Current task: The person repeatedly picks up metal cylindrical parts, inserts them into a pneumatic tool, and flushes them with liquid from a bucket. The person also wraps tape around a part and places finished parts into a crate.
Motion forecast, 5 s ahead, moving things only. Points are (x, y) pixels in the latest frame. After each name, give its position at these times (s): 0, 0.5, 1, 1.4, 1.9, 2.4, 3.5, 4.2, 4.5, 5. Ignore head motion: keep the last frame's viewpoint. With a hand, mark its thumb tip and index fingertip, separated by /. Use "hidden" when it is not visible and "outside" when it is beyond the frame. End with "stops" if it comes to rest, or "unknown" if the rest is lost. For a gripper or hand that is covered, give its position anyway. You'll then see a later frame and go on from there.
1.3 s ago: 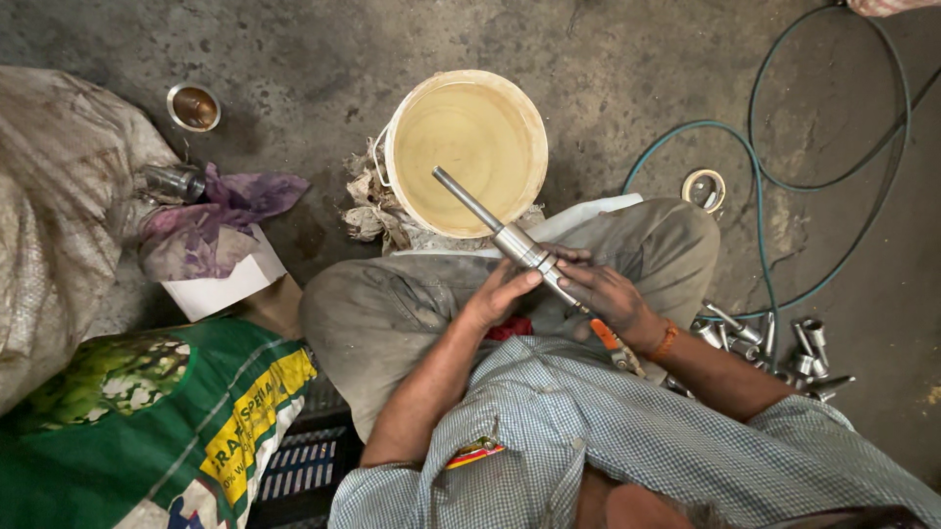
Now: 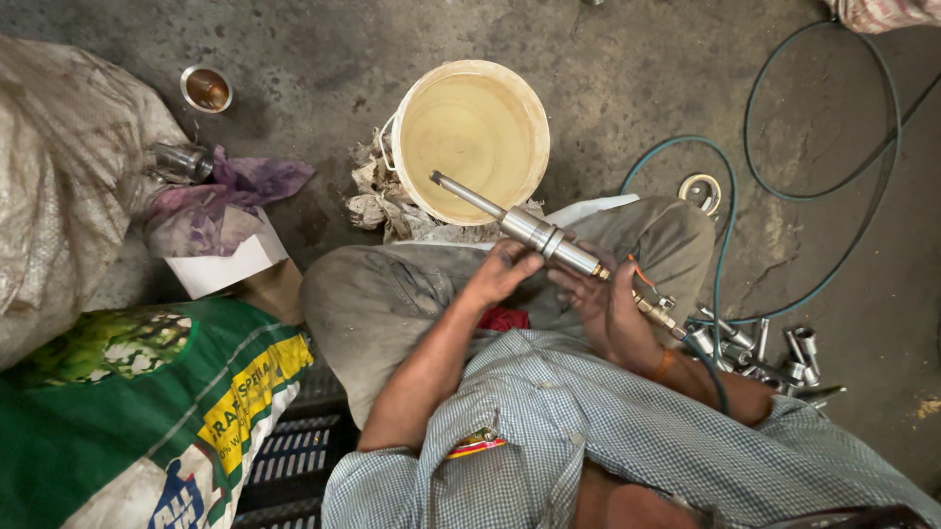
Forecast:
metal cylindrical part with long shaft: (501, 216) (504, 215) (512, 206) (495, 172) (471, 156) (471, 155) hidden (523, 191) (510, 181) (534, 186)
pneumatic tool with valve and hose: (600, 270) (604, 267) (615, 255) (598, 216) (558, 186) (555, 191) (575, 304) (559, 279) (550, 264) (571, 273)
left hand: (543, 261)/(562, 241) (548, 256)/(561, 244) (548, 261)/(562, 242) (547, 260)/(557, 234) (547, 262)/(556, 230) (533, 254)/(543, 227) (478, 172)/(493, 163) (575, 232)/(568, 233) (561, 206)/(551, 216) (558, 238)/(556, 188)
right hand: (634, 265)/(580, 245) (646, 255)/(570, 254) (660, 245)/(582, 243) (634, 204)/(571, 205) (582, 175)/(543, 172) (567, 185)/(531, 186) (580, 300)/(591, 278) (548, 281)/(544, 284) (525, 266)/(519, 256) (559, 263)/(530, 261)

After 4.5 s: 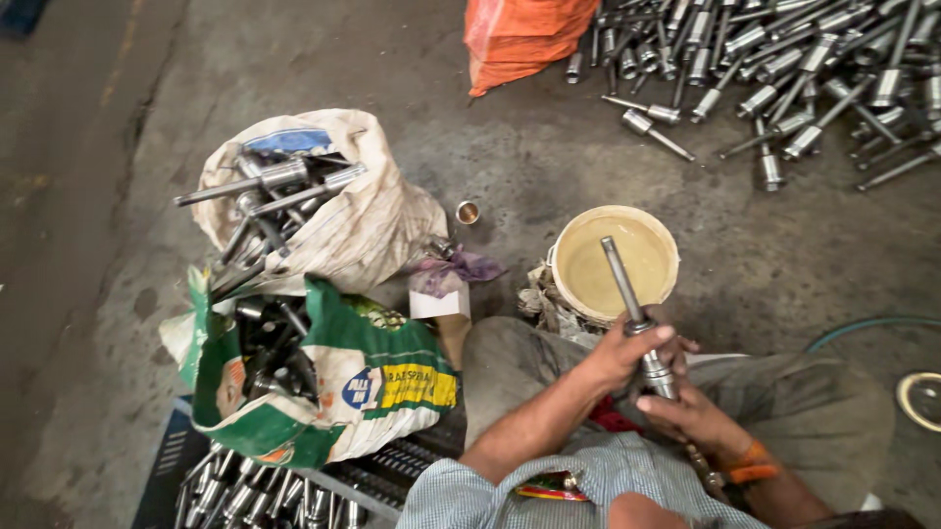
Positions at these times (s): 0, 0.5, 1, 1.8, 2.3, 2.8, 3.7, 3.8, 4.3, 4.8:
metal cylindrical part with long shaft: (634, 312) (644, 311) (629, 326) (626, 335) (637, 352) (657, 348) (714, 308) (718, 300) (732, 297) (715, 223)
pneumatic tool with valve and hose: (673, 411) (684, 416) (680, 412) (678, 417) (690, 443) (702, 444) (726, 407) (727, 400) (739, 407) (713, 383)
left hand: (666, 333)/(660, 345) (646, 349)/(657, 311) (626, 344)/(635, 303) (623, 324)/(612, 301) (633, 326)/(625, 299) (668, 317)/(656, 296) (760, 227)/(733, 257) (769, 216)/(741, 249) (770, 267)/(754, 248) (736, 160)/(712, 187)
right hand: (642, 402)/(643, 394) (668, 398)/(642, 391) (648, 410)/(646, 387) (647, 427)/(643, 389) (653, 442)/(645, 394) (668, 444)/(655, 394) (696, 399)/(696, 361) (698, 391)/(702, 354) (711, 407)/(702, 386) (694, 384)/(695, 359)

